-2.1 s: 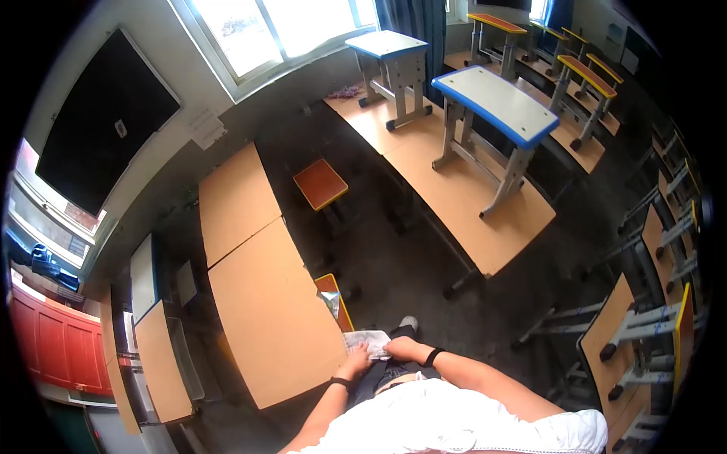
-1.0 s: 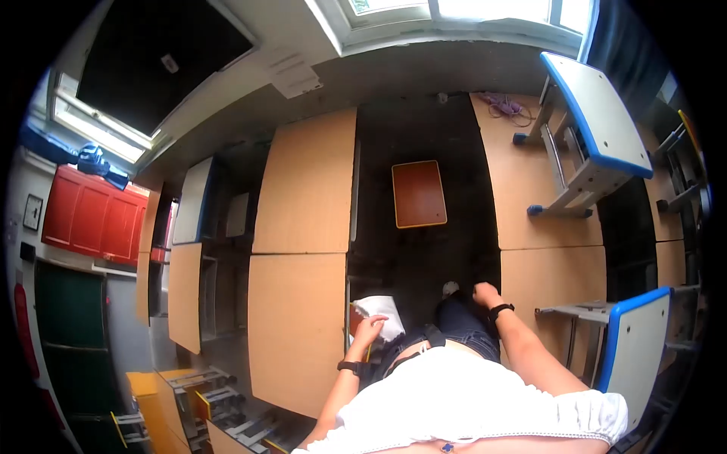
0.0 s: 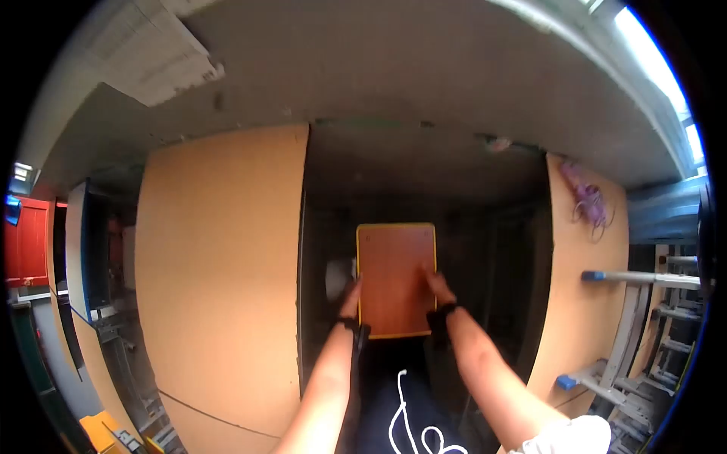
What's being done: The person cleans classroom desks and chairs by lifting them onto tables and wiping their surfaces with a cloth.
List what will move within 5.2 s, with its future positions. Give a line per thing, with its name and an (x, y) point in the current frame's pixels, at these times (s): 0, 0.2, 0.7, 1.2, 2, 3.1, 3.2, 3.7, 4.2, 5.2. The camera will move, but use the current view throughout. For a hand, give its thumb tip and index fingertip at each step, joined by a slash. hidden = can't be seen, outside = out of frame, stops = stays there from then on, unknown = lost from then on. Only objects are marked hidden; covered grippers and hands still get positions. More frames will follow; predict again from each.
light grey cleaning cloth: (340, 278) (349, 289) (330, 379) outside hidden hidden hidden hidden hidden hidden
orange stool with yellow rim: (396, 279) (399, 296) (430, 383) outside outside (58, 378) hidden hidden (41, 280) hidden
left hand: (364, 270)/(367, 277) (371, 284)/(369, 289) (345, 380)/(358, 388) unknown
right hand: (422, 268)/(428, 270) (437, 272)/(432, 278) (517, 344)/(501, 364) outside/(600, 443) unknown

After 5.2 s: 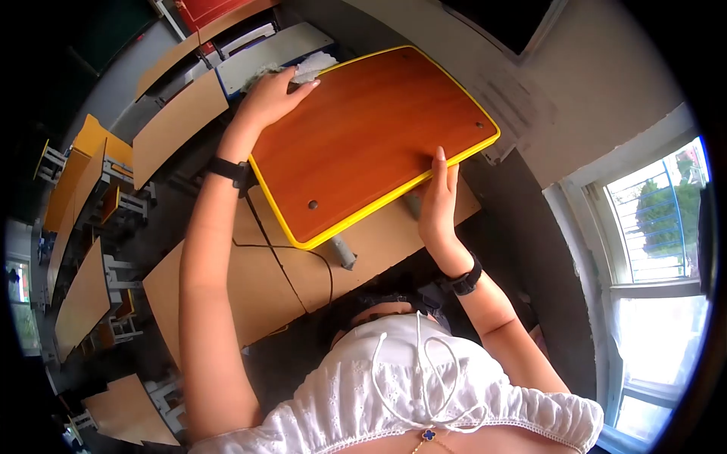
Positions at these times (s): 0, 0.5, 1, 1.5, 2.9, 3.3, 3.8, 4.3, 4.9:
light grey cleaning cloth: (301, 70) (285, 127) (393, 139) (358, 132) (406, 171) (329, 172) (374, 93) (441, 89) (449, 149)
left hand: (310, 82)/(299, 71) (251, 119)/(245, 115) (359, 199)/(419, 188) (332, 213)/(284, 162) (370, 245)/(380, 211) (298, 239)/(309, 201) (338, 133)/(349, 102) (408, 132)/(405, 107) (391, 421)/(433, 385)
right hand: (442, 150)/(436, 144) (462, 173)/(444, 173) (462, 275)/(450, 269) (378, 198)/(362, 156) (432, 228)/(408, 199) (365, 212)/(337, 185) (386, 118)/(376, 101) (457, 117)/(452, 109) (478, 197)/(470, 163)

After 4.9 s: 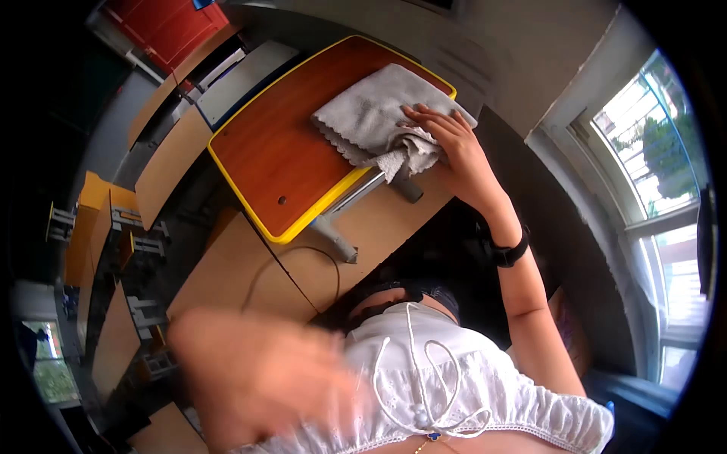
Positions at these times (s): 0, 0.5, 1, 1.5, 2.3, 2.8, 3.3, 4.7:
light grey cleaning cloth: (390, 117) (390, 117) (390, 120) (390, 120) (384, 124) (335, 157) (363, 183) (234, 448)
left hand: (345, 397)/(391, 357) outside outside (555, 430)/(579, 422) (459, 258)/(482, 208) (374, 222)/(345, 164) (416, 237)/(373, 206) (240, 452)/(237, 449)
right hand: (436, 158)/(414, 124) (439, 152)/(422, 124) (429, 160)/(418, 127) (429, 160)/(415, 127) (408, 178)/(392, 145) (377, 201)/(354, 176) (407, 215)/(388, 205) (235, 450)/(236, 445)

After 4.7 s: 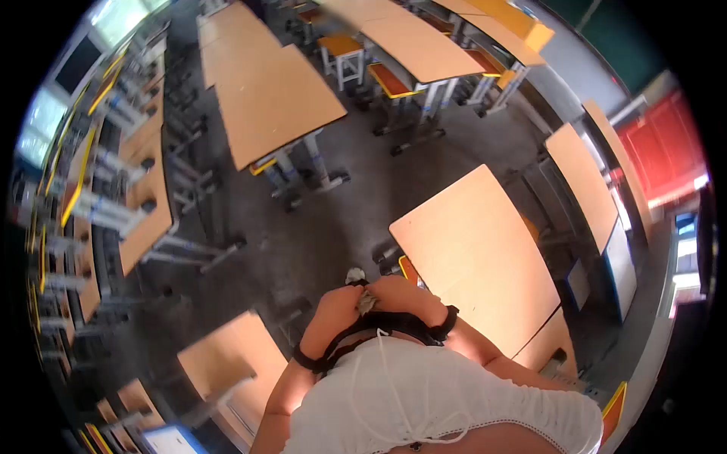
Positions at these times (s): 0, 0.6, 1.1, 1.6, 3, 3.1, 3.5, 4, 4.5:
light grey cleaning cloth: (366, 300) (430, 240) (423, 231) (457, 276) (377, 305) (394, 296) (404, 282) (382, 303) (392, 312)
orange stool with yellow rim: (410, 271) (410, 271) (410, 271) (420, 290) (388, 307) (384, 300) (383, 296) (350, 320) (322, 354)
left hand: (362, 311)/(362, 301) (426, 235)/(435, 229) (415, 212)/(422, 211) (451, 270)/(464, 265) (387, 290)/(396, 295) (399, 287)/(406, 285) (411, 287)/(406, 282) (395, 302)/(387, 291) (414, 295)/(404, 294)
right hand: (372, 311)/(376, 306) (440, 251)/(439, 244) (399, 224)/(422, 227) (414, 288)/(407, 285) (367, 311)/(364, 309) (368, 312)/(364, 312) (367, 318)/(365, 317) (320, 353)/(322, 342) (251, 364)/(279, 371)

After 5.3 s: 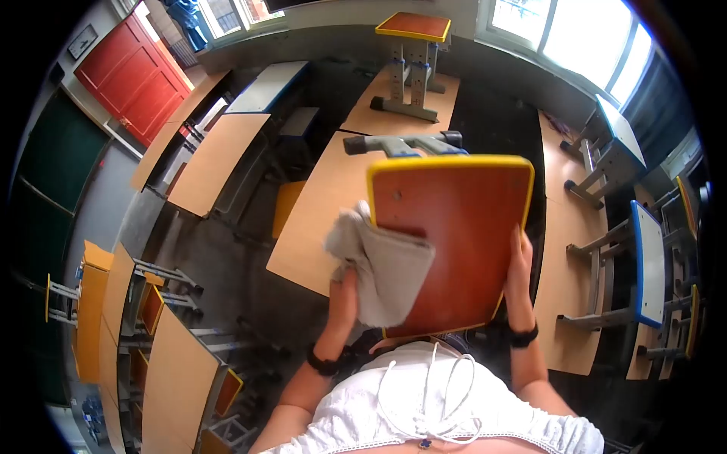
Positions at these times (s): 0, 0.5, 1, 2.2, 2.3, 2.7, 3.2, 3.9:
light grey cleaning cloth: (381, 267) (321, 169) (329, 132) (312, 185) (290, 219) (353, 310) (351, 322) (357, 321)
orange stool with yellow rim: (446, 244) (400, 133) (362, 118) (332, 143) (336, 136) stops
light wooden desk: (341, 216) (341, 216) (341, 216) (341, 216) (341, 216) (371, 232) (370, 233) (373, 225)
left hand: (352, 264)/(360, 260) (326, 198)/(320, 184) (329, 161)/(319, 139) (315, 212)/(297, 201) (297, 251)/(280, 248) (347, 318)/(346, 322) (348, 323)/(351, 324) (353, 312)/(355, 321)
right hand: (517, 228)/(500, 227) (454, 112)/(444, 120) (405, 103)/(398, 111) (388, 123)/(380, 130) (401, 144)/(397, 157) (427, 160)/(428, 169) (430, 163)/(434, 171) (427, 163)/(433, 174)

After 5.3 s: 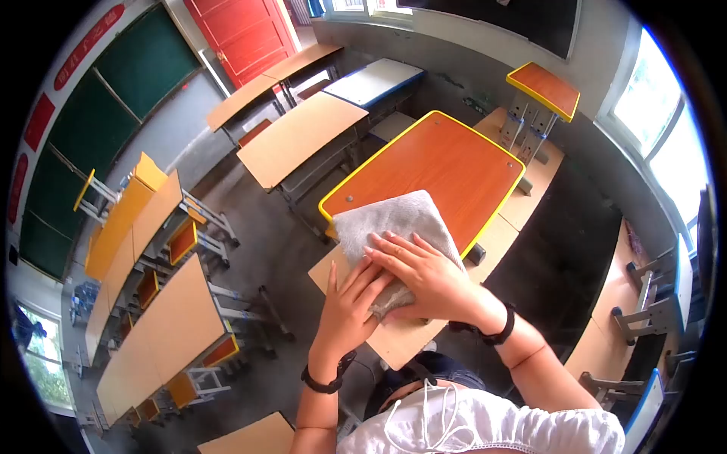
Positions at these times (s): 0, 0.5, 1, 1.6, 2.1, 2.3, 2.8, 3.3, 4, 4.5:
light grey cleaning cloth: (395, 241) (471, 135) (413, 252) (377, 248) (414, 271) (461, 338) (412, 359) (412, 356) (345, 209) (361, 233)
light wooden desk: (418, 267) (418, 267) (418, 267) (418, 267) (418, 267) (418, 267) (416, 265) (412, 262) (376, 252) (376, 252)
left hand: (385, 305)/(386, 270) (369, 240)/(371, 215) (354, 256)/(362, 229) (330, 268)/(325, 235) (301, 289)/(302, 284) (309, 270)/(311, 262) (312, 273)/(311, 280) (311, 269)/(312, 274) (300, 214)/(302, 179) (343, 237)/(363, 220)
right hand: (394, 315)/(379, 249) (473, 145)/(470, 127) (411, 299)/(389, 262) (356, 261)/(362, 233) (396, 295)/(410, 275) (447, 349)/(462, 351) (405, 363)/(411, 364) (407, 359)/(410, 363) (331, 231)/(330, 205) (338, 255)/(338, 237)

